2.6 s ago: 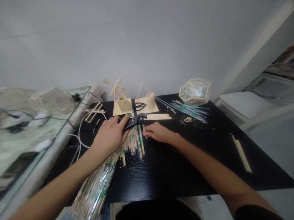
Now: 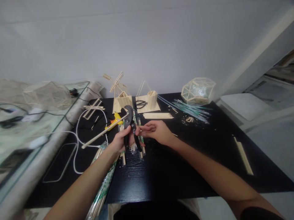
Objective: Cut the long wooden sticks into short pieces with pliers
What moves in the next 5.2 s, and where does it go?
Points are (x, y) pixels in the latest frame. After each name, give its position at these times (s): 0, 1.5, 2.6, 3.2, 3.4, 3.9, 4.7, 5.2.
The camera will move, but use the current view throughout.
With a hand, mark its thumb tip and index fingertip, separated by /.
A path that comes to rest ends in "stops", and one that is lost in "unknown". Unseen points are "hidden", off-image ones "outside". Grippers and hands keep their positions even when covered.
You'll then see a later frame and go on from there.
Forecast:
black cutting pliers: (130, 124) (133, 127) (133, 126) (138, 125) stops
long wooden stick: (106, 131) (101, 126) (102, 126) (158, 134) (153, 127) (156, 126) (158, 127) (155, 130)
left hand: (132, 125)/(136, 135) (131, 127)/(136, 136) (131, 126)/(137, 138) (142, 130)/(136, 134) (140, 129)/(138, 130) (137, 128)/(135, 128) (137, 128)/(134, 130) (136, 129)/(135, 131)
right hand: (140, 136)/(143, 130) (138, 141)/(136, 139) (138, 140)/(139, 141) (147, 122)/(147, 122) (144, 125)/(147, 124) (143, 124)/(147, 125) (144, 125)/(146, 128) (144, 126)/(145, 130)

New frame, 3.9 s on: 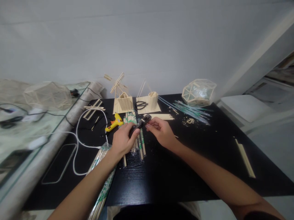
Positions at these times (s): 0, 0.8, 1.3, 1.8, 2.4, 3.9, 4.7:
long wooden stick: (157, 128) (159, 128) (156, 131) (159, 137) (164, 150) (198, 117) (169, 125)
left hand: (138, 129)/(136, 129) (138, 129)/(135, 131) (137, 131)/(136, 132) (139, 128)/(133, 136) (142, 131)/(134, 141) (139, 129)/(132, 139) (138, 127)/(131, 137)
right hand: (144, 125)/(148, 126) (145, 126)/(147, 129) (146, 127)/(146, 131) (146, 126)/(147, 130) (149, 136)/(145, 126) (200, 100)/(200, 93) (161, 113)/(162, 110)

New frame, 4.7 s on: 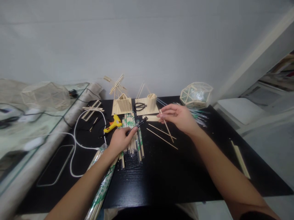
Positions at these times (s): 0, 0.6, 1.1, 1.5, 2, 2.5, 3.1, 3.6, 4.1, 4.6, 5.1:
black cutting pliers: (138, 125) (139, 125) (140, 125) (140, 125) (141, 126) (141, 126) (134, 119) (134, 120) (136, 121) (138, 124) (141, 125)
long wooden stick: (167, 126) (157, 144) (159, 143) (159, 143) (161, 145) (160, 144) (163, 138) hidden hidden hidden hidden
long wooden stick: (162, 131) (162, 131) (162, 131) (162, 131) (162, 131) (162, 131) (162, 131) (152, 126) (156, 132) (154, 130) (154, 129)
left hand: (136, 128)/(129, 138) (137, 129)/(131, 128) (138, 130)/(131, 128) (139, 130)/(131, 128) (139, 130)/(131, 131) (139, 131)/(131, 133) (132, 124)/(129, 134) (132, 125)/(129, 134) (134, 126)/(132, 129) (137, 128)/(132, 131) (139, 131)/(134, 128)
right hand: (159, 115)/(161, 112) (145, 127)/(146, 126) (146, 127)/(146, 129) (145, 128)/(146, 129) (146, 128)/(147, 129) (145, 127)/(147, 129) (153, 127)/(153, 125) (153, 132)/(153, 130) (152, 128)/(147, 128) (147, 124)/(145, 127) (146, 124)/(147, 127)

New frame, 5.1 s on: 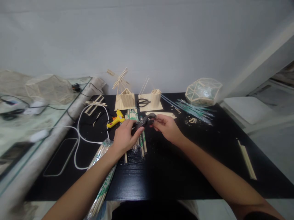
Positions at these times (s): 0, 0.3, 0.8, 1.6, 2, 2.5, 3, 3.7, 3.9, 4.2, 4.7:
long wooden stick: (160, 125) (160, 126) (160, 126) (160, 126) (160, 126) (159, 126) (160, 127) (159, 129) (160, 131) (163, 135) (166, 142)
left hand: (142, 127)/(137, 124) (142, 127)/(137, 127) (143, 127)/(136, 128) (142, 127)/(136, 130) (143, 127)/(135, 132) (142, 126)/(135, 131) (141, 127)/(136, 131) (141, 129)/(137, 131) (142, 128)/(137, 132) (142, 127)/(136, 133) (143, 127)/(135, 135)
right hand: (150, 121)/(151, 123) (149, 121)/(151, 123) (148, 121)/(150, 123) (149, 121)/(151, 124) (149, 121)/(151, 125) (148, 122)/(150, 125) (149, 122)/(152, 129) (149, 123)/(149, 130) (149, 123)/(149, 128) (149, 122)/(148, 128) (149, 127)/(150, 117)

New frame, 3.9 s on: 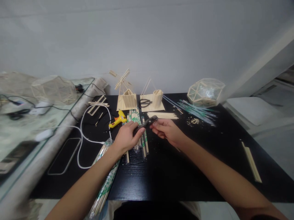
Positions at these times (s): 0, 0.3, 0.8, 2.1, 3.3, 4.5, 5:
long wooden stick: (163, 131) (165, 136) (168, 142) (174, 140) (207, 117) (162, 145) (163, 144)
left hand: (144, 128)/(139, 133) (144, 127)/(138, 133) (145, 127)/(137, 136) (146, 129)/(135, 134) (143, 126)/(134, 135) (145, 128)/(139, 121) (146, 129)/(139, 127)
right hand: (151, 123)/(151, 129) (151, 123)/(151, 128) (151, 127)/(152, 117) (152, 125)/(154, 123) (205, 98)/(203, 93) (151, 124)/(152, 122) (151, 125)/(152, 126)

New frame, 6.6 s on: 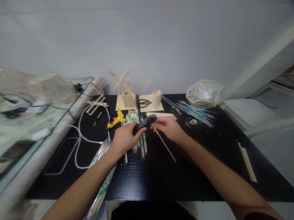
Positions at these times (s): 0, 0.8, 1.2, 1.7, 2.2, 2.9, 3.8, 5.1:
black cutting pliers: (145, 123) (128, 116) (118, 113) (124, 114) (138, 112) (144, 108) (145, 111) (144, 108)
long wooden stick: (164, 144) (152, 118) (147, 123) (144, 129) (150, 130) stops
left hand: (144, 128)/(137, 130) (139, 121)/(137, 123) (133, 117)/(130, 120) (137, 121)/(133, 123) (147, 122)/(143, 122) (153, 118)/(149, 118) (155, 123)/(150, 122) (155, 123)/(150, 117)
right hand: (150, 125)/(151, 126) (164, 111)/(170, 112) (165, 132)/(165, 130) (161, 130)/(157, 128) (149, 131)/(147, 131) (148, 132)/(149, 133) (148, 129)/(148, 132) (148, 136)/(149, 138)

